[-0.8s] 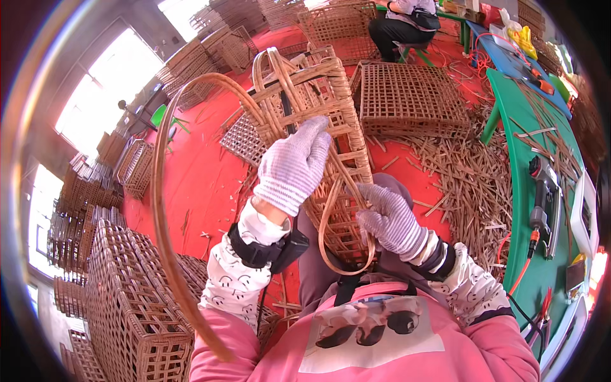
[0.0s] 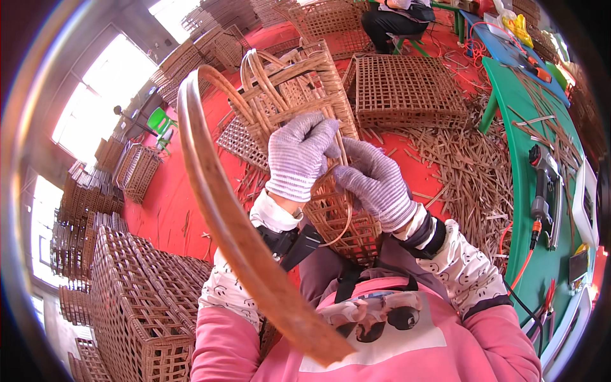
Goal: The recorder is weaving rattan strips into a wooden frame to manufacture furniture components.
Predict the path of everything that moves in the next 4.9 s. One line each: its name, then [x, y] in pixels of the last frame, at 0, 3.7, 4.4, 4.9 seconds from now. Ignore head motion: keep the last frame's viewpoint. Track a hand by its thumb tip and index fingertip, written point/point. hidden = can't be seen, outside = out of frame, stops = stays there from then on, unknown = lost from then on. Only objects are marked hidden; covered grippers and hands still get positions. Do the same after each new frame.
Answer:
woven rattan basket frame: [310, 143] [312, 164] [332, 162] [330, 163]
long rattan strip: [347, 201] [231, 101] hidden hidden
left hand: [335, 124]/[336, 131] outside [238, 122]/[239, 112] [309, 201]/[311, 196]
right hand: [339, 169]/[337, 144] [386, 167]/[381, 157] [318, 67]/[317, 76] [303, 58]/[305, 65]

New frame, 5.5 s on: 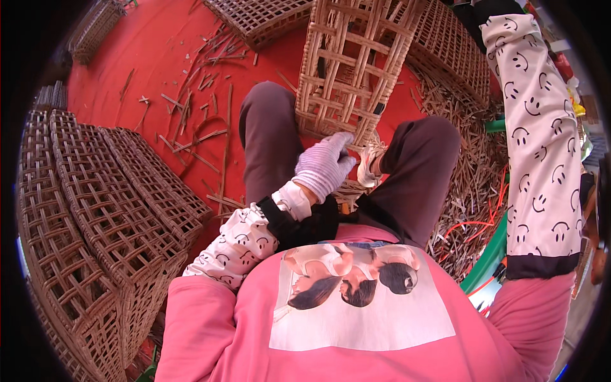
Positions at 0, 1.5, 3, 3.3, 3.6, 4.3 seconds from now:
woven rattan basket frame: [355, 62] outside outside outside outside [404, 44]
left hand: [354, 164]/[348, 141] [298, 86]/[277, 85] [350, 73]/[340, 60] [386, 100]/[384, 89] [386, 107]/[376, 85] [431, 132]/[428, 124]

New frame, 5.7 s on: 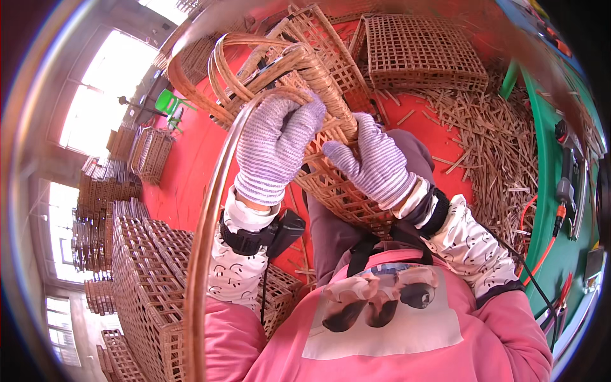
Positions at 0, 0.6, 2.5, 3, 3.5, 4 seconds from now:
woven rattan basket frame: [310, 134] [306, 132] [315, 142] [318, 144] [324, 141] [328, 105]
long rattan strip: [218, 181] [174, 93] [273, 51] [271, 50] [283, 61] outside
left hand: [310, 107]/[310, 99] [302, 88]/[304, 102] [300, 82]/[312, 82] [300, 83]/[313, 81] [283, 96]/[289, 83] [343, 182]/[306, 165]
right hand: [328, 147]/[349, 128] [323, 144]/[345, 122] [350, 127]/[345, 103] [355, 126]/[345, 104] [356, 116]/[348, 104] [351, 50]/[346, 56]

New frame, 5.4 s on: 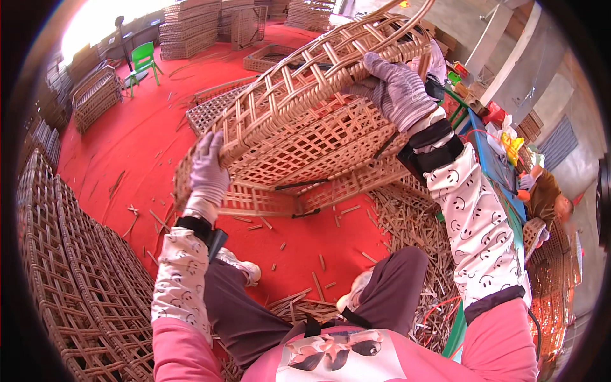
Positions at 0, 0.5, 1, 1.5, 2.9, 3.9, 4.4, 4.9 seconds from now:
woven rattan basket frame: [301, 129] [333, 165] [340, 189] [346, 200] [374, 214] [370, 212] [370, 210] [376, 210]
long rattan strip: [401, 31] [459, 159] [453, 222] [449, 226] [455, 236] [455, 239] [455, 238] [453, 232]
left hand: [221, 159]/[220, 132] [218, 139]/[242, 110] [215, 165]/[231, 134] [333, 219]/[345, 192] [403, 248]/[413, 219] [402, 252]/[414, 222] [400, 251]/[411, 220] [411, 230]/[412, 217]
right hand: [369, 57]/[359, 60] [413, 155]/[404, 153] [402, 229]/[394, 225] [423, 227]/[408, 219] [422, 251]/[411, 241] [432, 265]/[429, 264] [436, 264]/[433, 262] [438, 267]/[436, 265]

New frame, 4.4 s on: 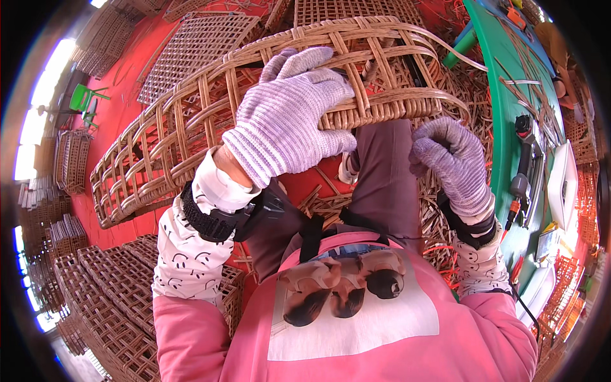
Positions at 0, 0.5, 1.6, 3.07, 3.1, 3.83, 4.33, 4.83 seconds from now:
woven rattan basket frame: [258, 107] [259, 105] [266, 90] [279, 104] [282, 104] [278, 109] stops
long rattan strip: [441, 95] [432, 86] [396, 33] [426, 69] [429, 70] stops
left hand: [342, 140]/[341, 86] [340, 103]/[335, 83] [334, 62]/[360, 54] [351, 103]/[365, 104] [350, 103]/[365, 104] [358, 101]/[373, 101] [359, 103]/[374, 102] [357, 104]/[378, 107]
right hand: [418, 145]/[415, 141] [424, 148]/[422, 144] [427, 148]/[425, 145] [372, 146]/[361, 139] [372, 147]/[361, 141] [369, 149]/[358, 144] [370, 151]/[360, 147] [369, 153]/[358, 150]

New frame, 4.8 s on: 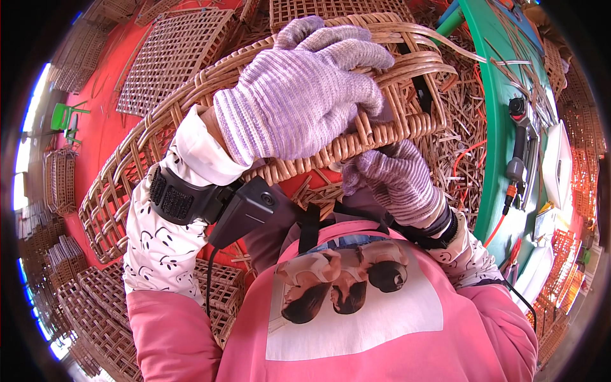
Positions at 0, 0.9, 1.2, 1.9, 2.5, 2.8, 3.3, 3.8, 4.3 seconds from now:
woven rattan basket frame: [256, 117] [252, 116] [236, 116] [224, 119] [240, 105] [238, 103] [245, 108] [254, 127] [255, 135]
long rattan strip: [422, 65] [418, 63] [396, 50] [386, 40] [402, 44] [402, 40] [414, 50] [429, 74] [427, 80]
left hand: [345, 101]/[369, 104] [341, 96]/[364, 88] [294, 90]/[304, 71] [301, 123]/[297, 105] [312, 146]/[294, 99] [315, 133]/[317, 93] [330, 95]/[349, 77] [351, 126]/[356, 116] [354, 132]/[356, 127]
right hand: [361, 152]/[349, 149] [360, 154]/[344, 141] [333, 146]/[318, 142] [325, 128]/[310, 133] [348, 129]/[331, 123] [344, 133]/[329, 134] [344, 144]/[332, 136] [355, 172]/[345, 145] [361, 179]/[354, 178]

